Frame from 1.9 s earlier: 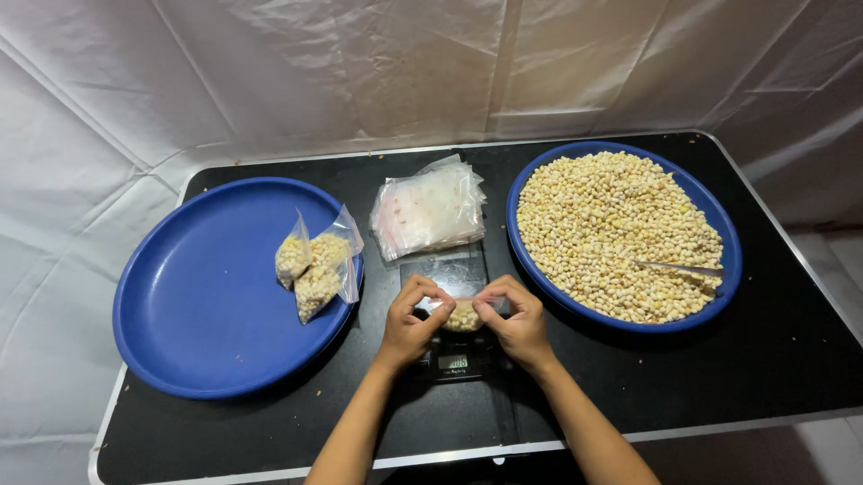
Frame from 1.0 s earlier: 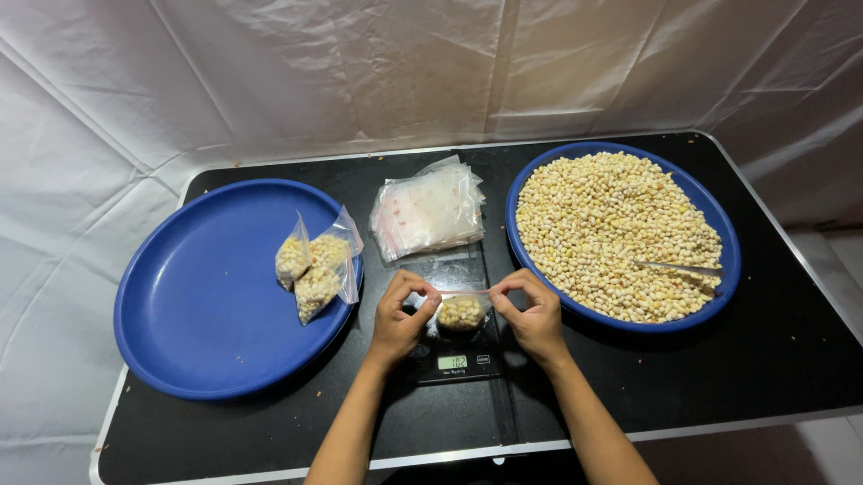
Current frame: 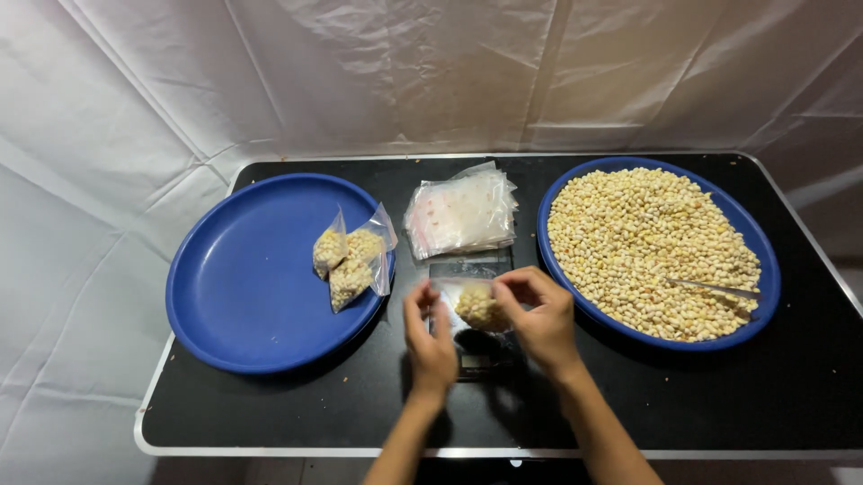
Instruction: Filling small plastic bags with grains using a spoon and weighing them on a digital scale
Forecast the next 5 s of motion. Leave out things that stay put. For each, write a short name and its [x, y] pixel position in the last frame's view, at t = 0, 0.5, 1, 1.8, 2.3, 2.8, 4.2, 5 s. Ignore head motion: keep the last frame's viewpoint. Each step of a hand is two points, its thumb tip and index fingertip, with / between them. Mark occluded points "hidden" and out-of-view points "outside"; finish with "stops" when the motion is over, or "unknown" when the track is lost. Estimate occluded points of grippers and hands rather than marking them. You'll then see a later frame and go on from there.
small clear bag of grains: [472, 304] [394, 298] [314, 273] [318, 286] stops
small clear zip bag: hidden hidden hidden hidden hidden [448, 217] [478, 267] [468, 264]
left hand: [440, 306]/[429, 284] [417, 311]/[382, 286] [326, 286]/[305, 258] [418, 280]/[423, 270] [449, 293]/[449, 302] [439, 282]/[443, 280] [490, 293]/[488, 286] [477, 293]/[480, 302]
right hand: [496, 286]/[496, 284] [448, 333]/[446, 321] [564, 322]/[558, 318] [558, 315]/[552, 305] [446, 252]/[436, 235] [468, 209]/[460, 206] [502, 291]/[503, 279] [494, 288]/[496, 287]

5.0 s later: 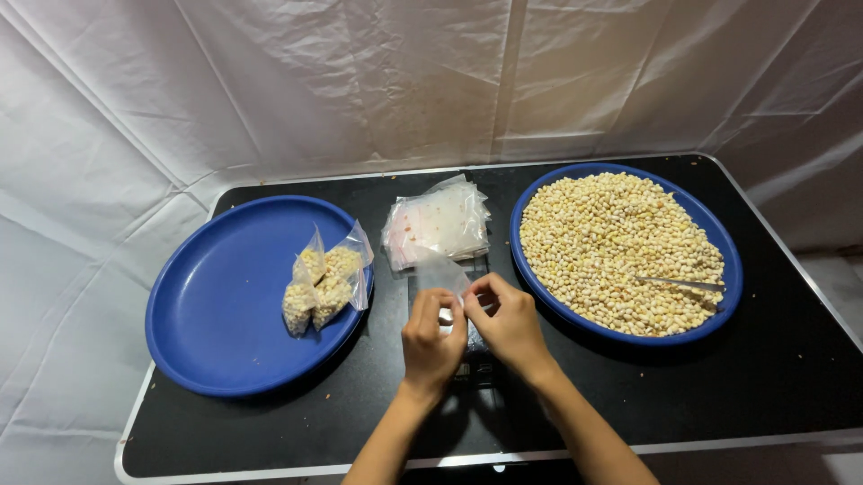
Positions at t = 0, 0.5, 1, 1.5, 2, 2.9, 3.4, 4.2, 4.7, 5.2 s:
small clear zip bag: [440, 275] [433, 274] [446, 271] [447, 284] [446, 291] [447, 287] [450, 283] [477, 304] [465, 291] [469, 290]
left hand: [450, 302]/[452, 311] [443, 305]/[448, 293] [451, 301]/[447, 295] [446, 302]/[445, 291] [434, 297]/[435, 300] [429, 298]/[425, 303] [428, 296]/[424, 306] [438, 318]/[430, 299] [424, 308]/[419, 291] [421, 304]/[417, 287]
right hand: [467, 297]/[469, 296] [465, 300]/[469, 292] [461, 300]/[464, 301] [462, 303]/[463, 294] [466, 304]/[466, 295] [462, 298]/[469, 295] [470, 286]/[474, 293] [483, 304]/[484, 290] [512, 284]/[518, 267] [511, 308]/[506, 310]

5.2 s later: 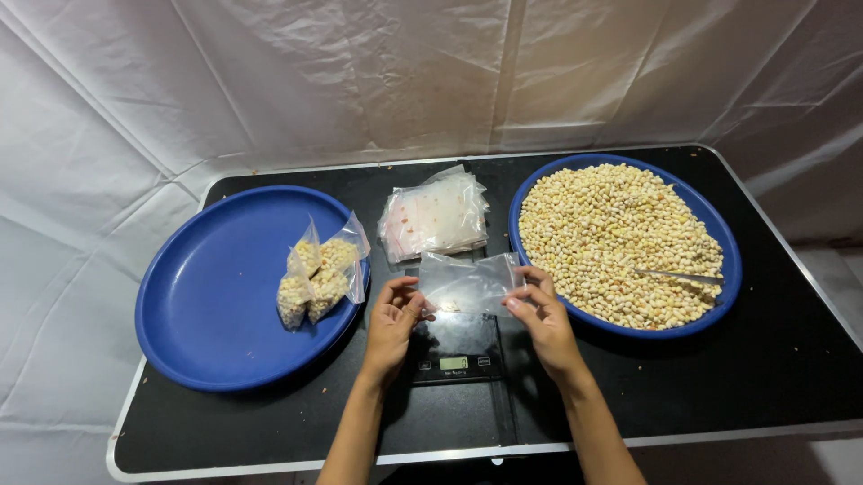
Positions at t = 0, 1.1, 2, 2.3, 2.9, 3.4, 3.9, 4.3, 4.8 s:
small clear zip bag: [468, 283] [470, 313] [481, 317] [482, 307] [503, 248] [540, 238] [562, 228] [580, 227] [595, 230]
metal spoon: [680, 276] [680, 276] [680, 276] [680, 276] [666, 275] [658, 280] [716, 237] [658, 255] [682, 214]
left hand: [419, 296]/[415, 280] [493, 343]/[469, 279] [493, 321]/[484, 292] [501, 329]/[479, 282] [512, 230]/[485, 209] [568, 230]/[522, 202] [586, 222]/[555, 201] [613, 236]/[571, 198] [621, 240]/[587, 198]
right hand: [511, 301]/[505, 303] [483, 349]/[476, 333] [463, 368]/[464, 339] [490, 353]/[483, 334] [677, 291]/[673, 274] [660, 279]/[667, 278] [741, 243]/[735, 246] [658, 253]/[654, 253] [703, 216]/[691, 215]

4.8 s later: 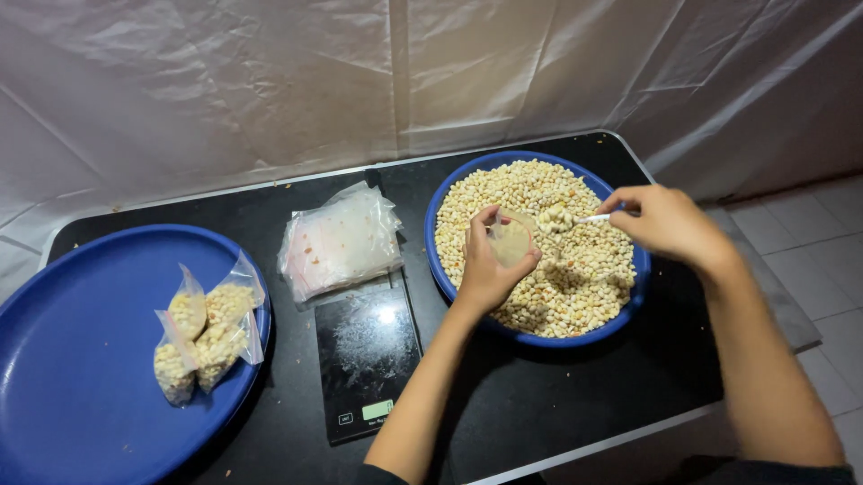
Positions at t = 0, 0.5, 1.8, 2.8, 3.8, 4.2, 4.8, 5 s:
metal spoon: [592, 218] [555, 217] [579, 218] [595, 279] [586, 240] [575, 213] [616, 221] [579, 244]
right hand: [612, 219]/[601, 217] [577, 224]/[573, 224] [597, 212]/[590, 210] [590, 283]/[589, 284] [592, 240]/[587, 236] [590, 209]/[585, 206] [630, 211]/[634, 221] [584, 240]/[582, 241]

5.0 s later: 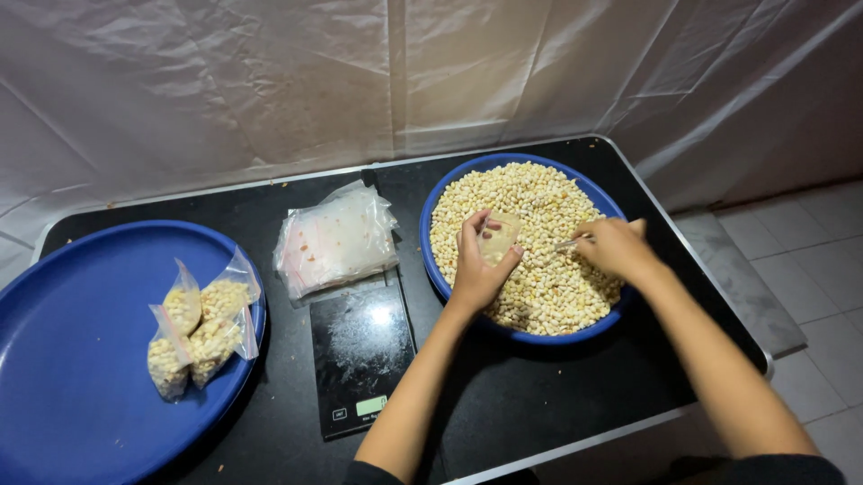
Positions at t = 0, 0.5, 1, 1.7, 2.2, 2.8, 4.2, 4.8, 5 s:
small clear zip bag: [498, 238] [505, 240] [506, 244] [506, 251] [506, 259] [379, 296] [501, 258] stops
metal spoon: [572, 244] [558, 243] [573, 211] [585, 213] [566, 275] [573, 296] [573, 296] [573, 296] [580, 281]
left hand: [521, 253]/[487, 213] [527, 258]/[490, 214] [532, 264]/[494, 217] [516, 257]/[493, 219] [494, 227]/[499, 223] [352, 276]/[355, 263] [478, 234]/[479, 224] [473, 232]/[474, 221] [470, 233]/[470, 221]
right hand: [576, 241]/[574, 241] [559, 242]/[555, 236] [587, 206]/[583, 205] [610, 227]/[601, 221] [571, 271]/[564, 260] [423, 277]/[410, 267] [565, 252]/[570, 245] [572, 234]/[568, 225] [594, 270]/[596, 262]

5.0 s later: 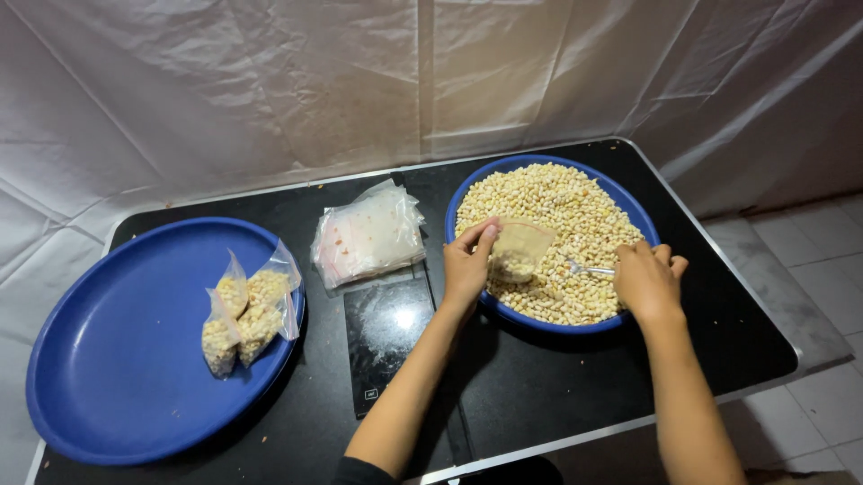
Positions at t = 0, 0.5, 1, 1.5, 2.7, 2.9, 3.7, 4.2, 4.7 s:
small clear zip bag: [518, 252] [518, 252] [518, 253] [525, 249] [496, 235] [445, 252] [386, 316] stops
metal spoon: [600, 271] [599, 281] [592, 267] [608, 245] [590, 269] [595, 282] stops
left hand: [493, 227]/[493, 216] [495, 228]/[494, 217] [494, 228]/[494, 219] [511, 227]/[510, 216] [474, 216]/[477, 208] [422, 235]/[426, 223] [353, 307]/[359, 297] [354, 315]/[355, 294] [355, 313]/[353, 293]
right hand: [616, 265]/[618, 259] [610, 288]/[616, 285] [611, 279]/[602, 270] [636, 238]/[624, 241] [611, 270]/[608, 268] [528, 262]/[524, 245] [413, 300]/[406, 296] stops

